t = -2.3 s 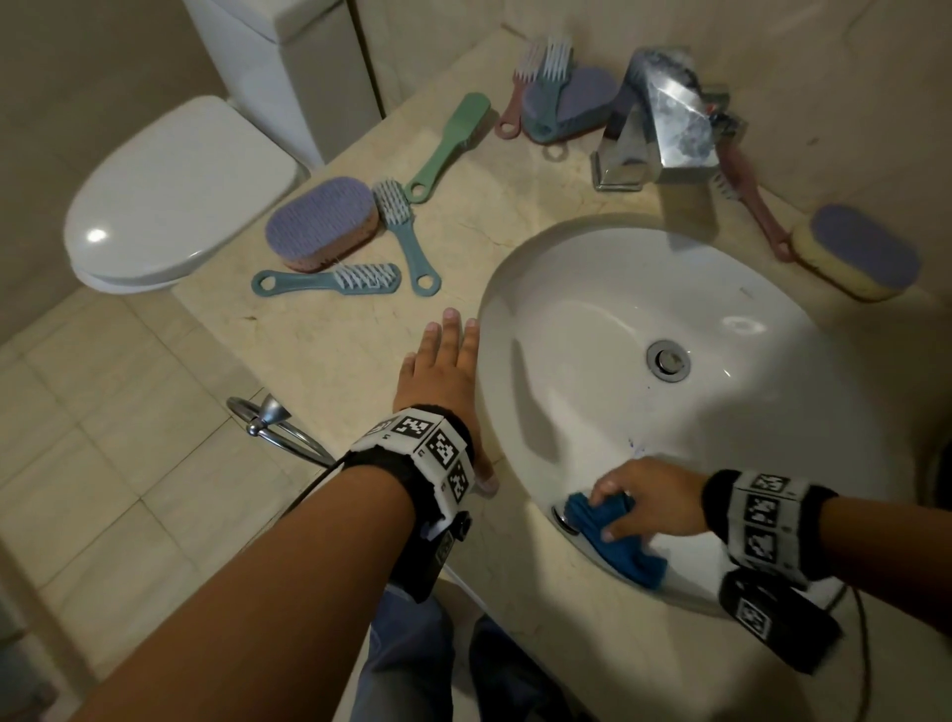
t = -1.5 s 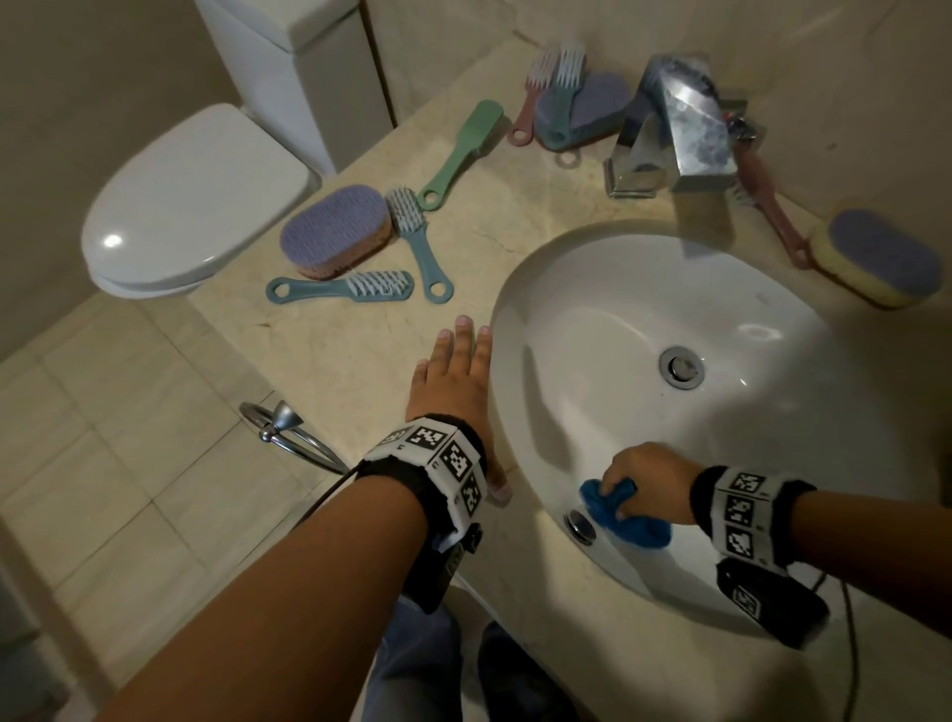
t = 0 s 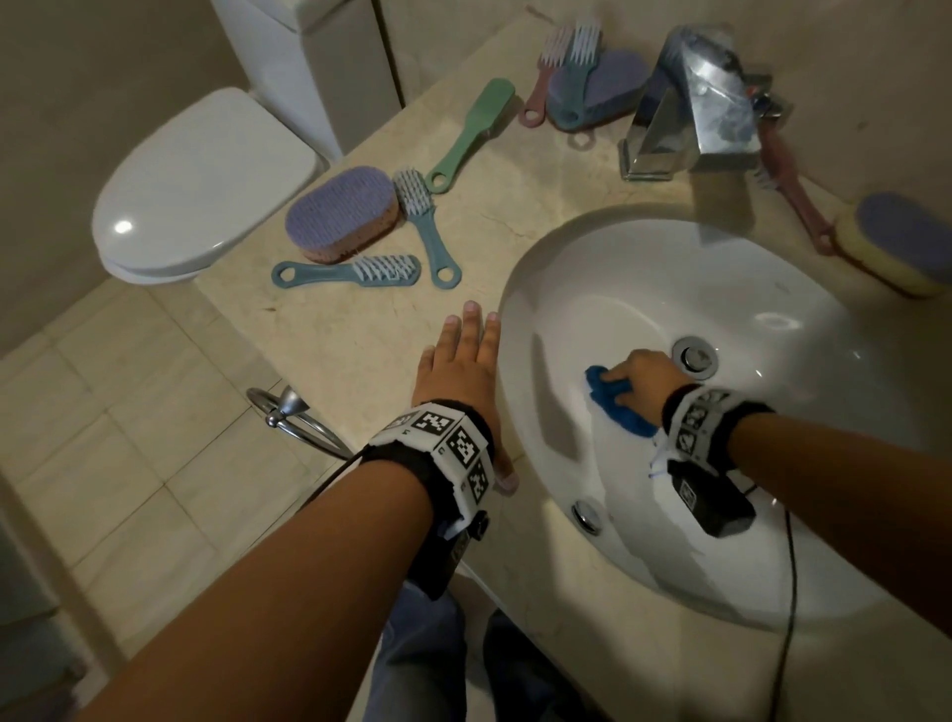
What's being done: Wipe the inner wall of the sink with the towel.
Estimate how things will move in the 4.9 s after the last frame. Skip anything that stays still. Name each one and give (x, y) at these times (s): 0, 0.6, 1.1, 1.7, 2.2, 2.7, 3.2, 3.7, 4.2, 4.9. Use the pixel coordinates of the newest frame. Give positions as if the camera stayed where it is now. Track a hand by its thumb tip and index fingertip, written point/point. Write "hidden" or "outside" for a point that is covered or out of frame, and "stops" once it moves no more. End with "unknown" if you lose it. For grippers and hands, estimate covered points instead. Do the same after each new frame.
blue towel: (617, 402) (605, 406) (565, 433) (623, 448) (627, 478) (642, 532) (723, 574) (685, 557) (678, 493) (666, 452)
right hand: (618, 402)/(605, 411) (606, 394)/(590, 374) (575, 435)/(557, 408) (624, 442)/(598, 421) (628, 473)/(601, 454) (636, 537)/(624, 520) (713, 576)/(682, 553) (688, 556)/(652, 534) (663, 493)/(681, 500) (655, 455)/(669, 466)

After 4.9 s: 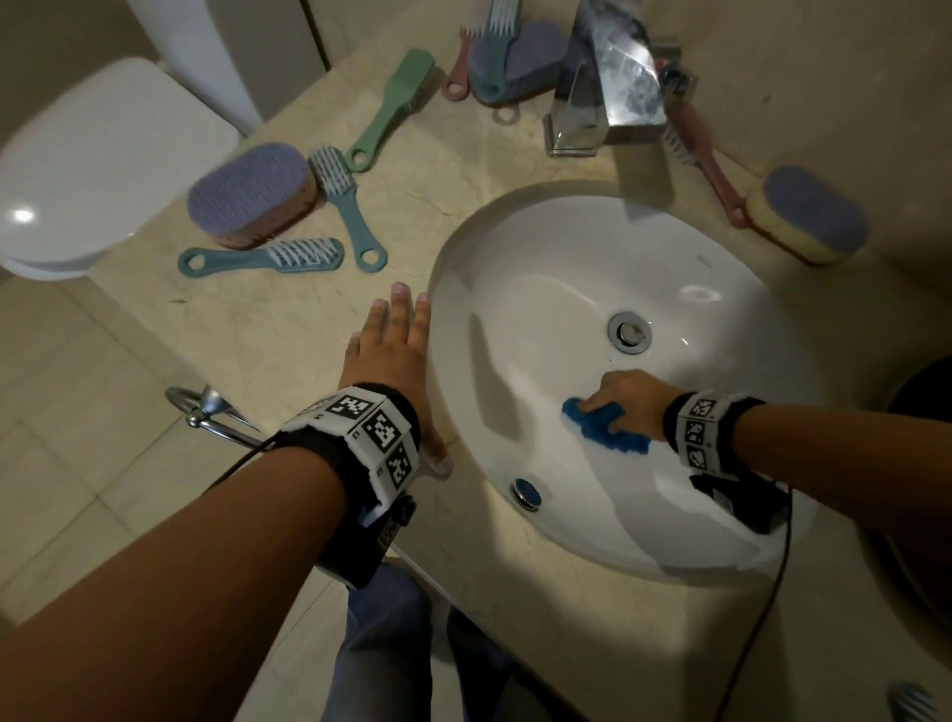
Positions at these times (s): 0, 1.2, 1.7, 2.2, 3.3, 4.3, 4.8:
blue towel: (602, 426) (556, 418) (592, 414) (597, 385) (551, 463) (642, 365) (533, 440)
right hand: (592, 429)/(606, 438) (555, 407)/(551, 405) (569, 414)/(596, 410) (577, 388)/(573, 409) (543, 467)/(531, 433) (629, 359)/(634, 353) (543, 435)/(519, 421)

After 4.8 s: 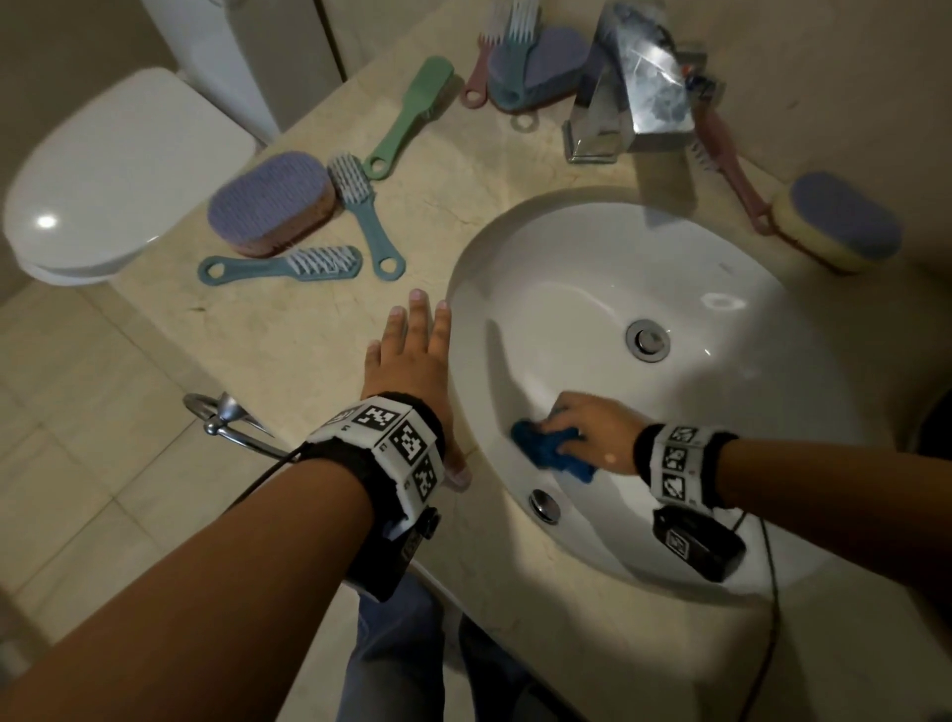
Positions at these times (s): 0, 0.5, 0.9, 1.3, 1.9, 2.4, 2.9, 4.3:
blue towel: (550, 450) (603, 421) (654, 354) (679, 371) (576, 544) outside hidden hidden
left hand: (460, 474)/(439, 298) (459, 473)/(440, 297) (459, 473)/(441, 299) (478, 433)/(468, 286) (562, 543)/(638, 315) outside outside unknown
right hand: (561, 444)/(535, 430) (584, 411)/(608, 422) (656, 347)/(652, 342) (712, 365)/(681, 362) (658, 526)/(629, 513) outside unknown

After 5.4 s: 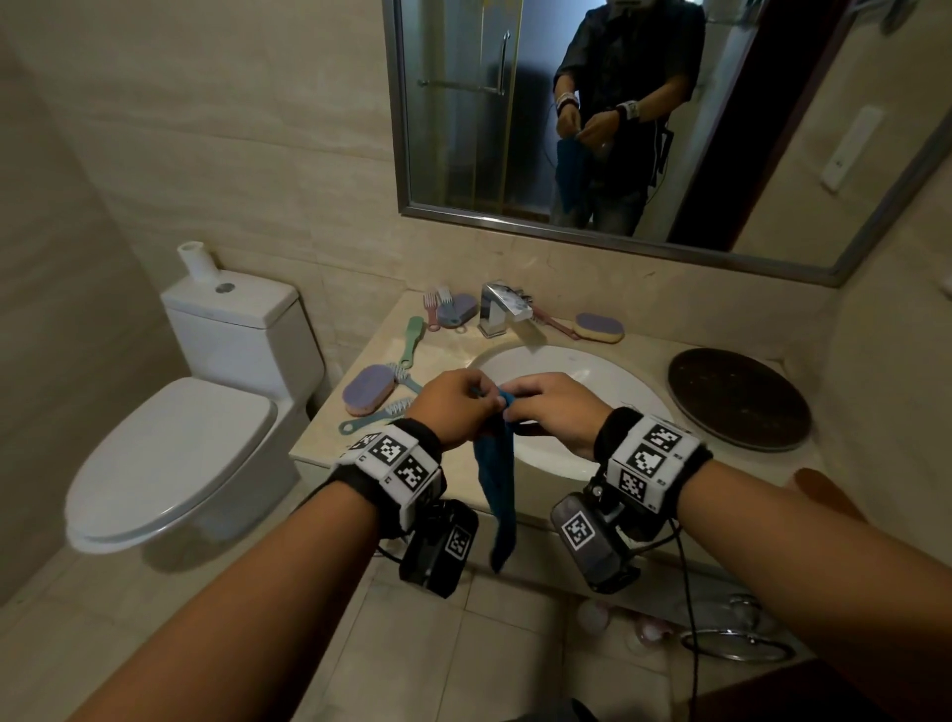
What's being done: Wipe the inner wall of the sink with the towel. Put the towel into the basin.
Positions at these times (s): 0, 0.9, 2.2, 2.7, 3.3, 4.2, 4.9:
blue towel: (497, 473) (507, 428) (508, 425) (512, 432) (500, 421) (542, 424) (675, 390)
left hand: (501, 398)/(499, 405) (486, 408)/(489, 415) (489, 400)/(477, 388) (483, 404)/(489, 380) (469, 397)/(466, 409) (499, 388)/(492, 386) (663, 355)/(667, 334)
right hand: (506, 416)/(489, 404) (542, 364)/(532, 359) (523, 385)/(523, 345) (525, 378)/(533, 374) (528, 393)/(525, 405) (559, 390)/(557, 401) (727, 361)/(723, 342)

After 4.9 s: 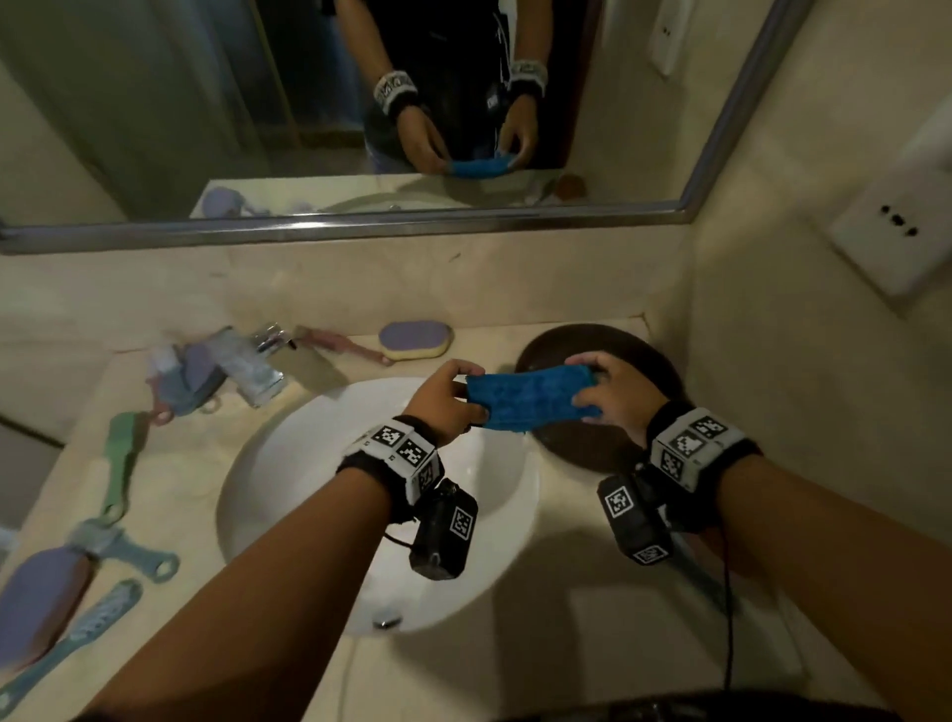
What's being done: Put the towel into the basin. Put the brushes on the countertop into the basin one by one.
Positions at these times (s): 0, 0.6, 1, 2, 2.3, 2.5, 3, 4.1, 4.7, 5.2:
blue towel: (531, 397) (573, 349) (579, 343) (568, 339) (573, 337) stops
blue scrub brush: (699, 578) (699, 578) (699, 578) (699, 578) (699, 578) (699, 578) hidden (652, 568) (576, 445) (543, 378)
left hand: (484, 415)/(483, 379) (537, 342)/(537, 318) (540, 338)/(547, 314) (509, 354)/(502, 323) (417, 382)/(413, 340) (366, 411)/(362, 365) (375, 506)/(389, 453) (618, 541)/(630, 528) (544, 431)/(550, 413) (523, 369)/(517, 354)
right hand: (572, 400)/(562, 365) (610, 335)/(600, 325) (609, 336)/(599, 319) (593, 341)/(591, 331) (516, 340)/(507, 326) (479, 353)/(468, 337) (493, 506)/(496, 474) (670, 585)/(665, 570) (595, 470)/(588, 455) (558, 395)/(555, 387)

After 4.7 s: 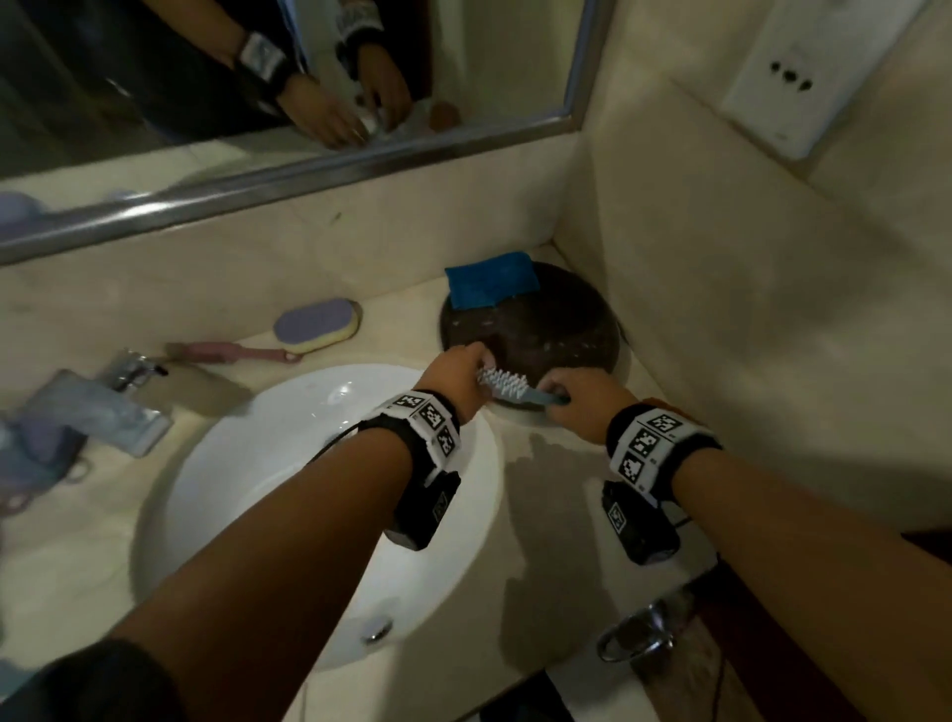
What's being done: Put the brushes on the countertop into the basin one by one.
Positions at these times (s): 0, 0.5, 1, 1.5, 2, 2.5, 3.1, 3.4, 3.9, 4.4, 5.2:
blue scrub brush: (524, 392) (472, 332) (477, 340) (466, 337) (466, 355) (466, 355) (466, 355) hidden hidden hidden hidden
blue scrub brush: (13, 686) (13, 686) (13, 686) (13, 686) (13, 686) (13, 686) (13, 686) (13, 686) (5, 683) outside outside
left hand: (488, 388)/(490, 367) (448, 327)/(438, 313) (451, 312)/(455, 298) (449, 311)/(445, 287) (319, 341)/(293, 300) outside outside outside outside/(13, 705) outside/(17, 714) outside
right hand: (549, 412)/(539, 399) (492, 345)/(487, 337) (487, 343)/(484, 337) (479, 341)/(477, 341) (388, 294)/(381, 286) (113, 411)/(98, 367) outside (5, 694)/outside (67, 679)/(51, 669) outside/(1, 661) outside/(5, 690)

